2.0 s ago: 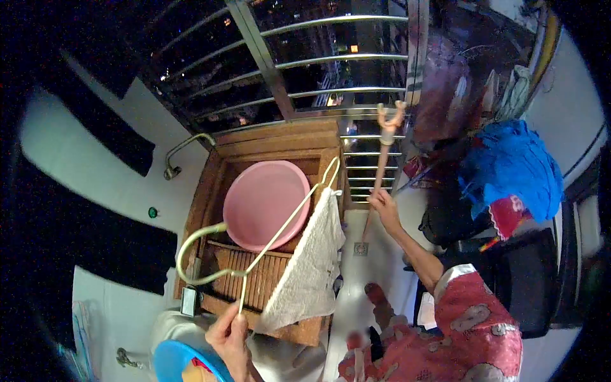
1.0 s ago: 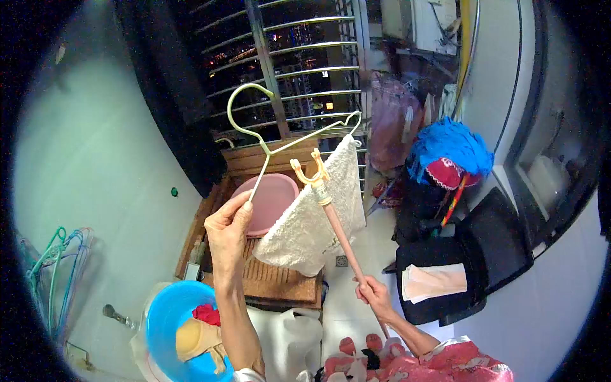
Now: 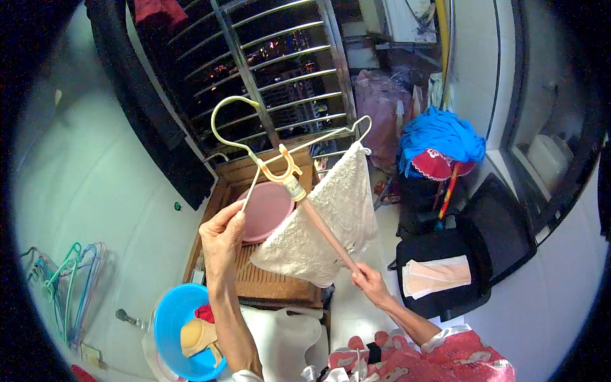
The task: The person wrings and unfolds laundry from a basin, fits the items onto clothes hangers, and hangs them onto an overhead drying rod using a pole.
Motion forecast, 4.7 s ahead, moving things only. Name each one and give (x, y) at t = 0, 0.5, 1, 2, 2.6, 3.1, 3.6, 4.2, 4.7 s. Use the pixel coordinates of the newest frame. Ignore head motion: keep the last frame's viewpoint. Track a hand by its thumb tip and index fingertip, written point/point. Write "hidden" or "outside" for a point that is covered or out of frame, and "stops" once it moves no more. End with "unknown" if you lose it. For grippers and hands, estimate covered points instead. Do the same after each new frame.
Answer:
light green clothes hanger: (261, 165) (258, 143) (259, 142) (245, 110) (228, 85) (236, 51) (254, 39) (239, 5) hidden
cream towel: (323, 224) (330, 209) (331, 212) (332, 232) (368, 227) (358, 252) (362, 257) (325, 234) (346, 241)
pink forked clothes pole: (329, 237) (325, 224) (326, 226) (334, 205) (336, 206) (345, 202) (343, 207) (352, 212) (418, 201)
left hand: (243, 213)/(246, 202) (243, 199)/(242, 185) (241, 202)/(242, 186) (218, 196)/(217, 170) (203, 201)/(195, 163) (184, 226)/(156, 188) (184, 251)/(150, 215) (366, 366)/(370, 375) (401, 285)/(398, 275)
right hand: (353, 275)/(350, 270) (352, 268)/(349, 263) (352, 271)/(347, 266) (367, 261)/(361, 253) (362, 262)/(357, 251) (375, 257)/(367, 247) (375, 260)/(367, 247) (380, 260)/(370, 249) (420, 229)/(406, 234)

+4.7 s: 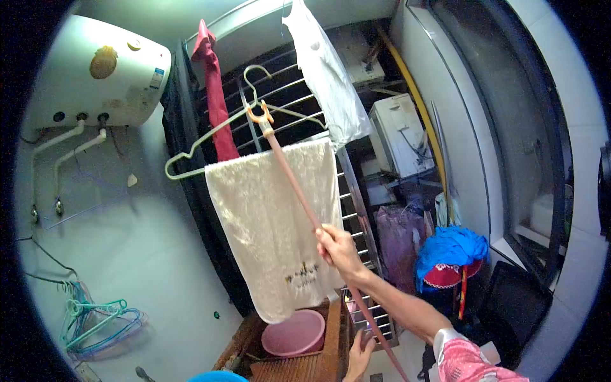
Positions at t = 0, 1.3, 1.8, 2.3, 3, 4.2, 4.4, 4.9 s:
light green clothes hanger: (254, 105) (261, 68) hidden hidden hidden hidden hidden hidden
cream towel: (277, 224) (240, 122) (270, 76) (259, 86) (245, 86) hidden hidden hidden
pink forked clothes pole: (311, 215) (295, 223) (303, 207) (300, 201) (298, 196) (342, 309) (335, 318) (343, 309)
left hand: (370, 340)/(369, 334) (316, 288)/(325, 292) (329, 266)/(325, 253) (323, 247)/(326, 235) (310, 218)/(315, 205) outside outside outside
right hand: (318, 232)/(317, 241) (296, 231)/(293, 227) (293, 187)/(288, 181) (289, 162)/(287, 158) (278, 133)/(279, 134) (330, 316)/(331, 316) (332, 322)/(335, 323) (338, 319)/(343, 320)

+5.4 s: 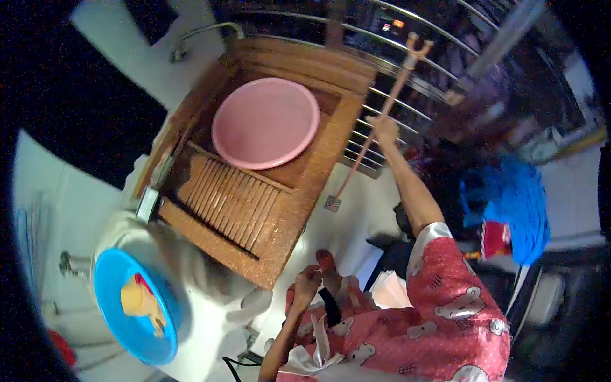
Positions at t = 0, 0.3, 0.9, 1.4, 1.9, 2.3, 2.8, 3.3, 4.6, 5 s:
pink forked clothes pole: (382, 119) (382, 98) (389, 100) (381, 116) stops
red underwear: (142, 283) (142, 283) (142, 283) (142, 283) (118, 255) (121, 308) (179, 331) (214, 228) (216, 315) (224, 226)
left hand: (319, 275)/(320, 269) (303, 272)/(302, 265) (185, 279)/(177, 263) (74, 328)/(71, 318) (87, 340)/(85, 329) (95, 344)/(97, 317) (142, 372)/(174, 363) (211, 254)/(205, 252) outside/(216, 374) (192, 240)/(178, 226)
right hand: (367, 120)/(376, 124) (382, 96)/(385, 95) (394, 88)/(393, 86) (95, 303)/(84, 294) (112, 284)/(99, 264) (121, 367)/(97, 342) unknown

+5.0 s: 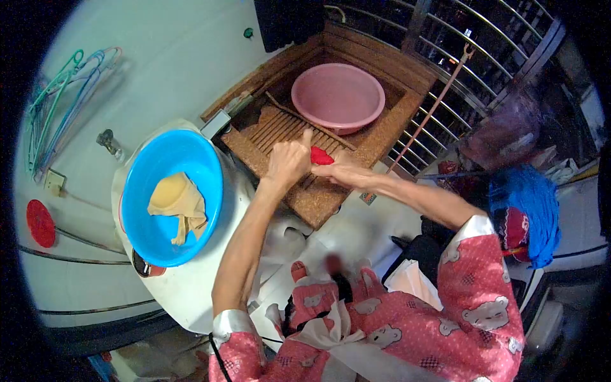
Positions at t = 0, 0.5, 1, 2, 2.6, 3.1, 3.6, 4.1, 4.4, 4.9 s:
red underwear: (321, 157) (309, 133) (318, 141) (334, 156) (332, 196) (334, 195) (344, 202) (375, 202) (385, 219) (386, 199)
left hand: (306, 152)/(302, 139) (310, 130)/(300, 127) (312, 137)/(301, 130) (315, 172)/(309, 143) (323, 190)/(330, 176) (265, 189)/(277, 174) (313, 192)/(328, 167) (293, 194)/(301, 187) (345, 212)/(347, 211) (325, 209)/(326, 207)
right hand: (312, 168)/(329, 177) (307, 123)/(309, 135) (300, 104)/(300, 115) (347, 152)/(334, 173) (354, 184)/(355, 155) (376, 193)/(375, 184) (371, 205)/(364, 184) (422, 163)/(396, 165) (391, 172)/(371, 173) (419, 177)/(410, 171)

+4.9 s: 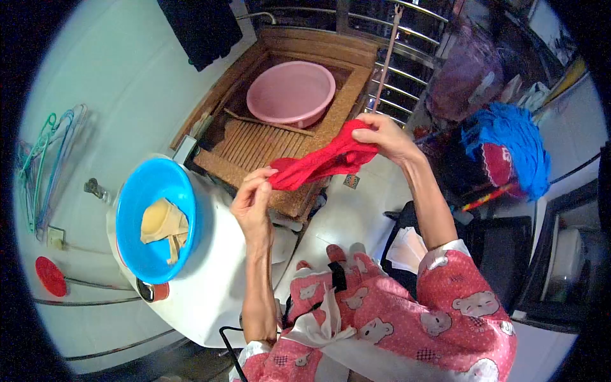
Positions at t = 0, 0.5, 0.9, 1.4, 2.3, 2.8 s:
red underwear: (325, 159) (325, 158) (323, 176) (321, 201) (310, 188) (343, 217)
left hand: (268, 183)/(268, 181) (298, 201)/(289, 180) (288, 159)/(295, 150) (308, 190)/(313, 193) (305, 169)/(302, 159) (287, 211)/(282, 198)
right hand: (354, 131)/(347, 131) (341, 116)/(331, 113) (313, 179)/(300, 172) (325, 179)/(314, 173) (331, 167)/(320, 154) (366, 192)/(357, 184)

